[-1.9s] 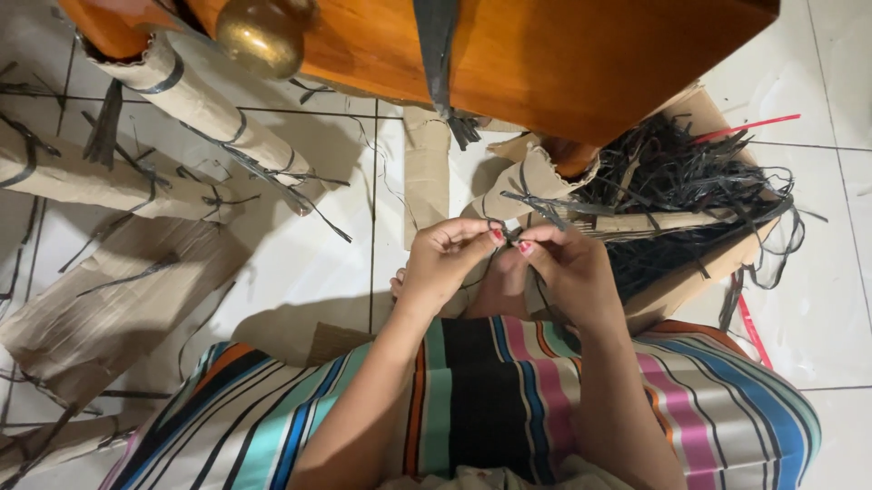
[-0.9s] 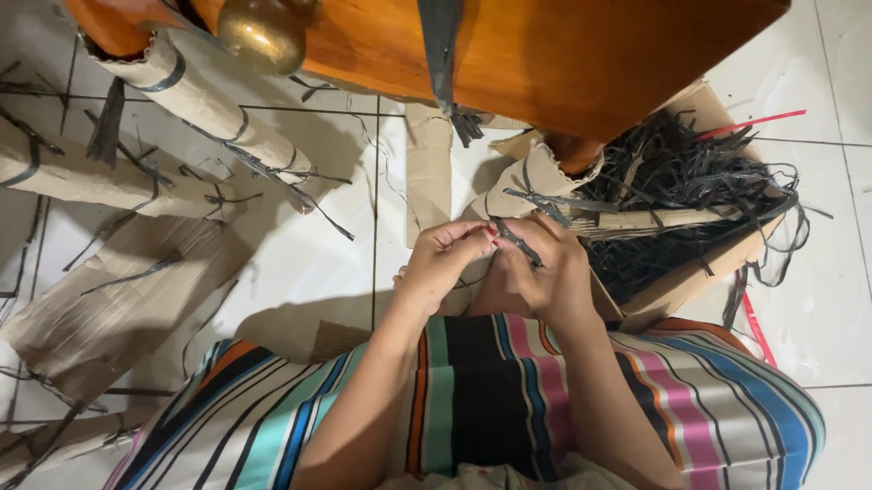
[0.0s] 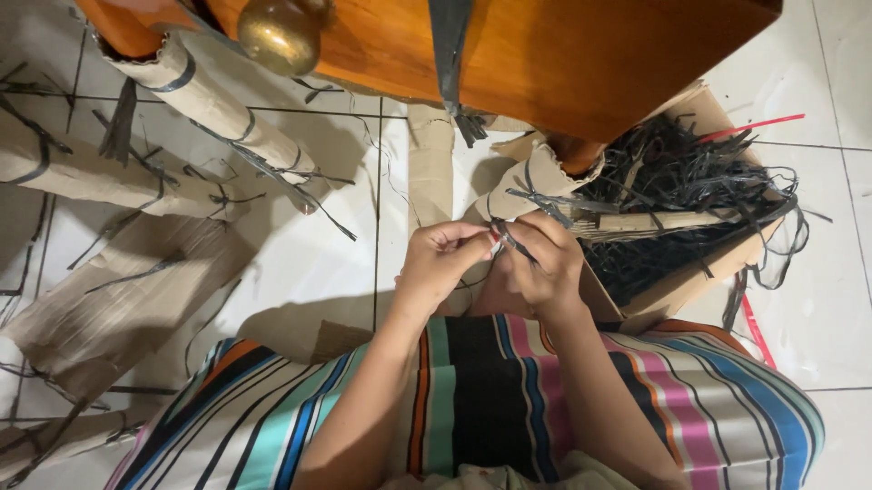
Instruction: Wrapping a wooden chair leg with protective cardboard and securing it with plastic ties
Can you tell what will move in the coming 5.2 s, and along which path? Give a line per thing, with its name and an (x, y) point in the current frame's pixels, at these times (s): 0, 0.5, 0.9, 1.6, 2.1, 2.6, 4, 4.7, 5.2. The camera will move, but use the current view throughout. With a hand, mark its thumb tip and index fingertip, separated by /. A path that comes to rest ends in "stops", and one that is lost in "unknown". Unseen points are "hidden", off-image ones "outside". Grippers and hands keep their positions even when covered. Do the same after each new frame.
left hand: (493, 244)/(496, 233) (494, 242)/(495, 237) (486, 237)/(491, 234) (483, 238)/(496, 230) (476, 245)/(487, 245) (453, 223)/(469, 232) (629, 328)/(630, 314) (594, 275)/(599, 246) (598, 274)/(608, 249)
right hand: (500, 231)/(500, 229) (503, 229)/(496, 230) (504, 232)/(494, 232) (503, 232)/(500, 232) (505, 230)/(500, 239) (530, 215)/(522, 224) (610, 316)/(612, 302) (595, 243)/(596, 233) (595, 235)/(598, 225)

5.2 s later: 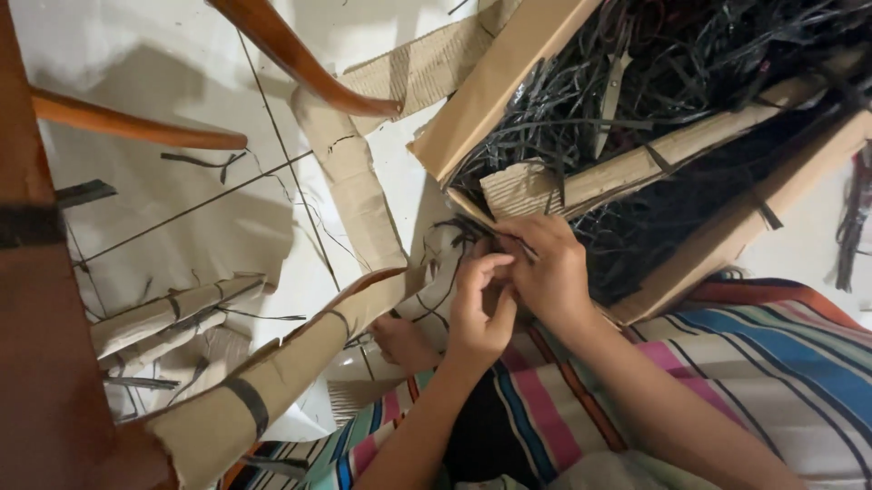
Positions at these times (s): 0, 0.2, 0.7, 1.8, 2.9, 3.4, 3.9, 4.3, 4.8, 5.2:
black plastic tie strip: (523, 250) (484, 282) (504, 312) (381, 395) (416, 300) (434, 303) (419, 278) (395, 272) (393, 256) (391, 257)
left hand: (514, 288)/(516, 256) (495, 318)/(506, 321) (449, 407)/(462, 431) (390, 428)/(381, 410) (367, 333)/(362, 306) (365, 334)/(357, 302) (363, 320)/(360, 294) (376, 298)/(367, 273) (379, 264)/(378, 257) (382, 268)/(362, 234)
right hand: (501, 237)/(494, 228) (485, 273)/(478, 277) (505, 315)/(499, 314) (388, 428)/(380, 418) (515, 323)/(540, 308) (539, 306)/(558, 291) (457, 278)/(473, 279) (426, 267)/(426, 262) (419, 267)/(424, 280) (417, 269)/(423, 289)

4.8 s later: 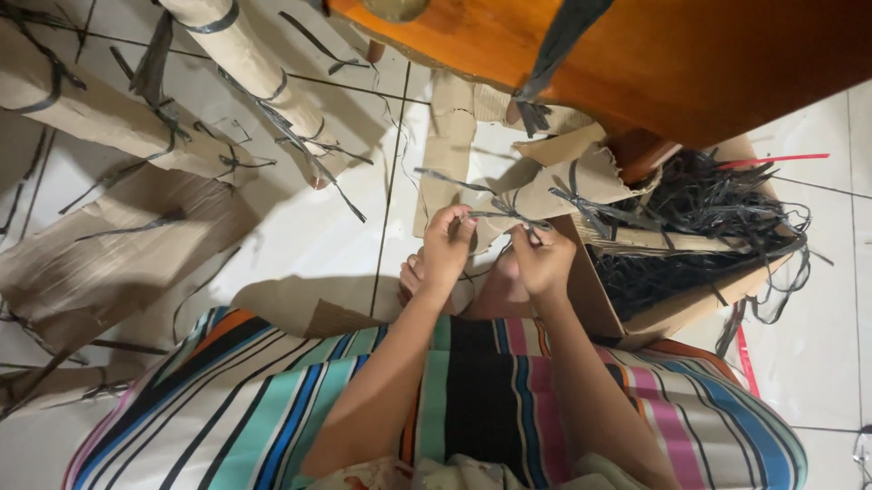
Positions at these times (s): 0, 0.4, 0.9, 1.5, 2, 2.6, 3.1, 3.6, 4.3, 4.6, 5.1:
black plastic tie strip: (496, 215) (494, 215) (484, 213) (474, 227) (483, 240) (499, 253) (484, 258) (483, 244) (483, 243) (477, 252) (473, 243)
left hand: (473, 217)/(471, 212) (480, 220)/(476, 188) (481, 217)/(480, 175) (483, 217)/(479, 213) (477, 247)/(470, 242) (486, 249)/(495, 249) (476, 255)/(485, 253) (473, 242)/(477, 251) (478, 248)/(479, 217) (459, 229)/(454, 223) (450, 228)/(463, 235)
right hand: (519, 230)/(519, 241) (511, 232)/(510, 248) (507, 221)/(499, 236) (498, 221)/(491, 241) (499, 235)/(492, 245) (478, 282)/(482, 282) (478, 270)/(479, 266) (484, 253)/(479, 257) (499, 254)/(480, 255) (496, 262)/(482, 260) (499, 251)/(496, 249)

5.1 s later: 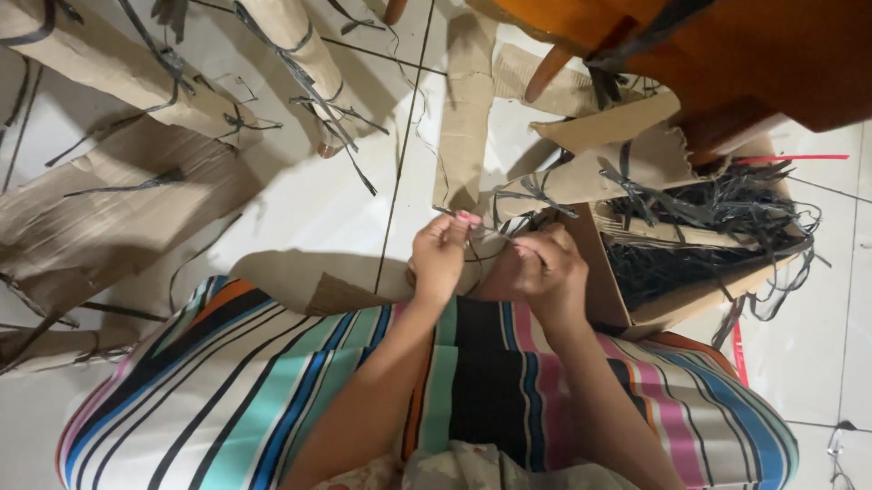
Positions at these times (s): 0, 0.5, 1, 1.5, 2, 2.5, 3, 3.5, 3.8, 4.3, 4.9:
black plastic tie strip: (490, 229) (489, 228) (485, 208) (514, 214) (517, 235) (512, 225) (511, 220) stops
left hand: (466, 211)/(478, 219) (459, 191)/(477, 205) (459, 170)/(470, 205) (503, 220)/(502, 214) (516, 227)/(507, 216) (510, 227)/(501, 214) (510, 227)/(503, 213) (506, 222)/(500, 214) (507, 218)/(501, 209) (514, 217)/(503, 214) (503, 232)/(495, 221)
right hand: (518, 240)/(515, 237) (486, 276)/(488, 284) (541, 221)/(541, 215) (528, 241)/(539, 249) (492, 270)/(498, 283) (521, 229)/(523, 222) (506, 235)/(509, 229) (512, 234)/(515, 231) (504, 238)/(508, 233) (510, 227)/(517, 218) (514, 221)/(531, 214)

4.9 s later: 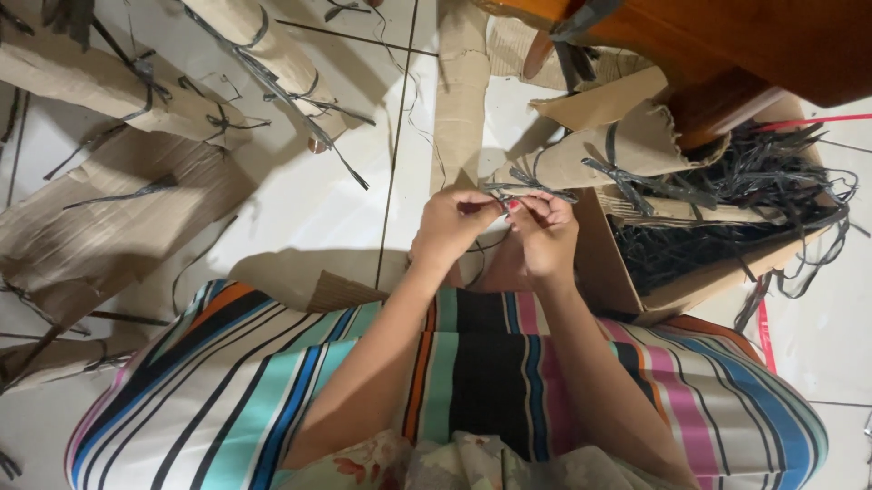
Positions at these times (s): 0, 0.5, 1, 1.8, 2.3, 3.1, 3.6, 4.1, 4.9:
thin black plastic tie strip: hidden hidden hidden hidden hidden (601, 270) (603, 271) (652, 250) (552, 281)
left hand: (499, 215)/(491, 204) (496, 209)/(500, 209) (479, 198)/(472, 190) (616, 303)/(619, 292) (621, 276)/(650, 268) (583, 281)/(590, 285) (585, 282)/(600, 283) (608, 286)/(642, 273) (503, 289)/(511, 280)
right hand: (511, 202)/(529, 193) (515, 212)/(525, 201) (531, 198)/(549, 191) (599, 303)/(602, 284) (594, 312)/(594, 291) (607, 281)/(615, 281) (603, 277)/(613, 235) (653, 340)/(653, 286) (584, 297)/(580, 291)

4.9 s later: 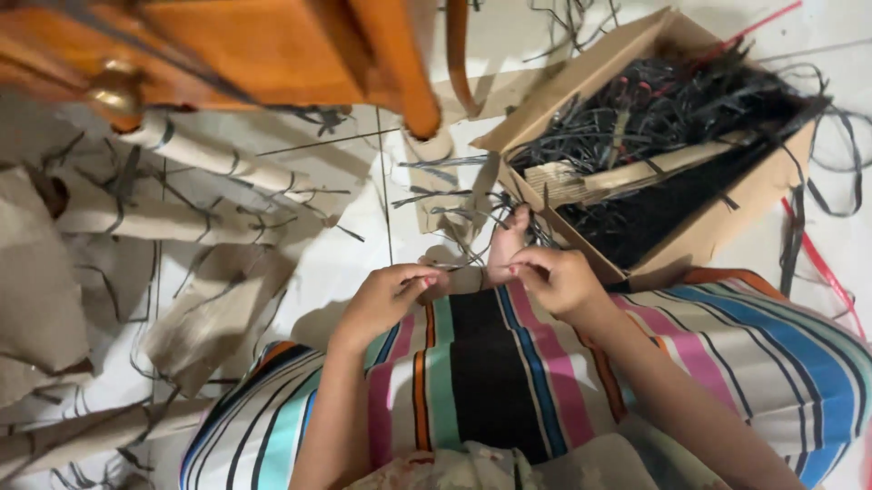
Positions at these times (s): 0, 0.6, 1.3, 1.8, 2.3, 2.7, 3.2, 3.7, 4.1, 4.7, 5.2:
thin black plastic tie strip: (477, 265) (426, 233) (457, 226) (417, 224) (407, 225) (444, 222) (463, 236) (446, 224) (431, 211) (439, 225) (428, 233)
left hand: (426, 282)/(438, 274) (397, 288)/(404, 253) (466, 232)/(450, 213) (432, 227)/(427, 220) (414, 227)/(408, 213) (407, 233)/(404, 216) (410, 218)/(405, 209) (411, 221)/(404, 208) (398, 204)/(384, 186) (402, 215)/(408, 206) (409, 265)/(419, 270)
right hand: (519, 273)/(510, 268) (455, 216)/(467, 203) (443, 211)/(466, 217) (390, 206)/(391, 214) (393, 220)/(390, 178) (484, 218)/(487, 214) (507, 202)/(518, 207) (474, 190)/(481, 198) (451, 182)/(468, 197) (446, 196)/(457, 203) (450, 231)/(452, 229)

